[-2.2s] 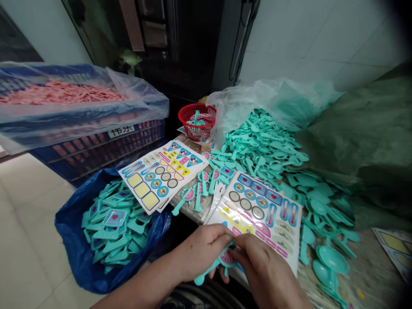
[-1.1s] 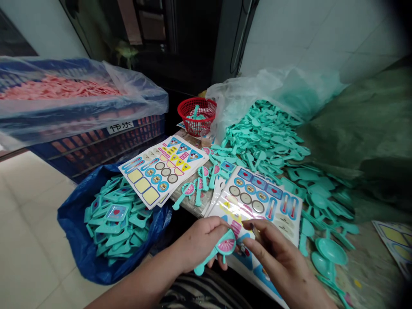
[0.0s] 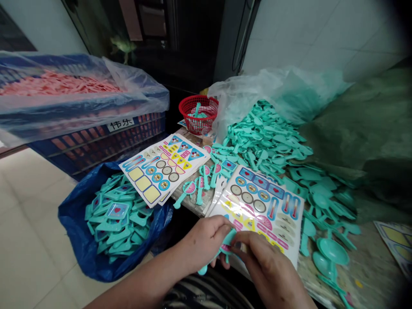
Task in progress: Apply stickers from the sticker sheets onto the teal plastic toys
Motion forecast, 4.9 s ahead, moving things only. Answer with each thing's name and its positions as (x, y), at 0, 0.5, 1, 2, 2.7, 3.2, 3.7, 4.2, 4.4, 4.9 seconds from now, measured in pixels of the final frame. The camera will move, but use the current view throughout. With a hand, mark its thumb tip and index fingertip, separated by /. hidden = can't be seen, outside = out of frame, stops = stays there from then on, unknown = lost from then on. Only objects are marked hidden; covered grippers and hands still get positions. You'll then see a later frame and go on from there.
teal toy pizza cutter: (219, 250) (218, 251) (214, 237) (215, 231) (218, 234) (233, 240) (234, 239) (233, 241) stops
pink semicircle sticker: (226, 248) (225, 250) (246, 236) (238, 232) (238, 229) (261, 220) (243, 235) (239, 235) stops
small metal tweezers: hidden hidden (257, 237) hidden (258, 230) (285, 223) (263, 236) (258, 237) (258, 236) (255, 235)
left hand: (233, 226)/(238, 239) (231, 230)/(237, 243) (222, 215)/(228, 223) (231, 232)/(224, 219) (238, 228)/(227, 219) (234, 222)/(237, 214) (234, 228)/(238, 213) (234, 231)/(239, 215) (236, 232)/(241, 216) (234, 233)/(238, 218)
right hand: (237, 247)/(229, 250) (232, 249)/(235, 263) (243, 239)/(248, 248) (246, 233)/(238, 221) (245, 224)/(240, 235) (267, 216)/(263, 222) (248, 226)/(250, 243) (243, 227)/(247, 243) stops

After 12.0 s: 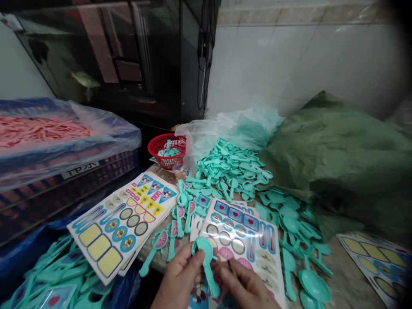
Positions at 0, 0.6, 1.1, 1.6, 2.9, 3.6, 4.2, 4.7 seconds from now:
teal toy pizza cutter: (207, 263) (206, 282) (208, 281) (209, 283) (208, 284) (214, 285) stops
pink semicircle sticker: hidden hidden (236, 259) (236, 259) (236, 260) (216, 269) (211, 272) (210, 272)
left hand: (203, 249)/(208, 239) (208, 262)/(216, 259) (213, 261)/(216, 263) (212, 264)/(216, 265) (209, 262)/(216, 262) (209, 277)/(211, 256) (212, 282)/(212, 268) (213, 283)/(212, 270)
right hand: (224, 270)/(220, 279) (239, 248)/(238, 253) (235, 249)/(237, 256) (236, 247)/(237, 253) (232, 255)/(240, 263) (223, 267)/(225, 280) (218, 270)/(224, 281) (218, 270)/(223, 282)

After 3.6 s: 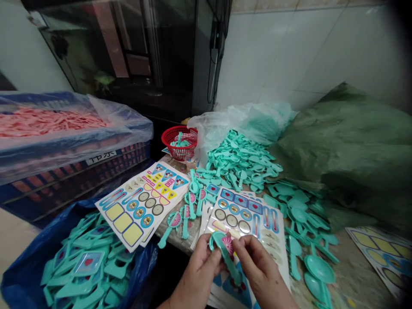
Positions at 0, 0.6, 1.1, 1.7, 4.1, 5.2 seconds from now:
teal toy pizza cutter: hidden hidden hidden hidden (230, 251) (231, 261)
pink semicircle sticker: (228, 243) (223, 245) (222, 245) (220, 251) hidden hidden
left hand: (222, 248)/(223, 233) (225, 251)/(224, 242) (226, 251)/(224, 243) (225, 254)/(222, 258) (229, 235)/(229, 230) (236, 244)/(235, 244)
right hand: (235, 241)/(236, 253) (230, 243)/(235, 254) (230, 243)/(233, 254) (224, 249)/(236, 252) (245, 263)/(243, 266) (259, 239)/(261, 244)

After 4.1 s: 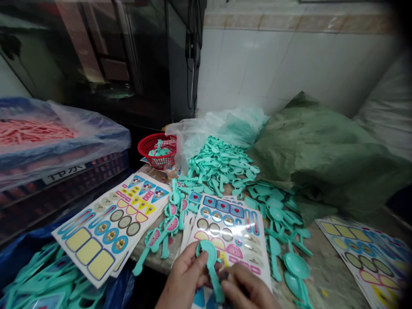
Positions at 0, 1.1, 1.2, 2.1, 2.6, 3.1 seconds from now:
teal toy pizza cutter: (211, 266) (214, 277) (214, 277) (215, 273) (213, 276) (212, 279)
pink semicircle sticker: (234, 251) (234, 251) (235, 250) (212, 261) (209, 262) (206, 264)
left hand: (209, 249)/(211, 242) (218, 257)/(218, 257) (218, 257)/(218, 256) (209, 263)/(211, 249) (207, 266)/(210, 251) (209, 270)/(213, 261)
right hand: (228, 277)/(226, 280) (242, 245)/(245, 250) (239, 244)/(245, 248) (219, 254)/(225, 267) (216, 257)/(224, 267) (213, 262)/(225, 267)

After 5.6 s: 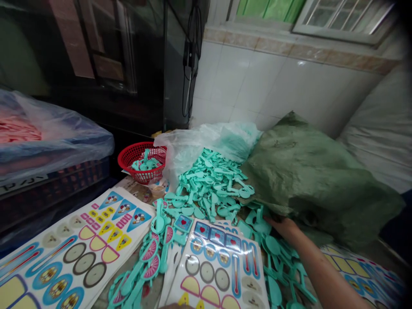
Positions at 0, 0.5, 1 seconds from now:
teal square toy spatula: hidden (284, 226) outside
right hand: (268, 215)/(269, 212) (285, 224)/(288, 231) outside

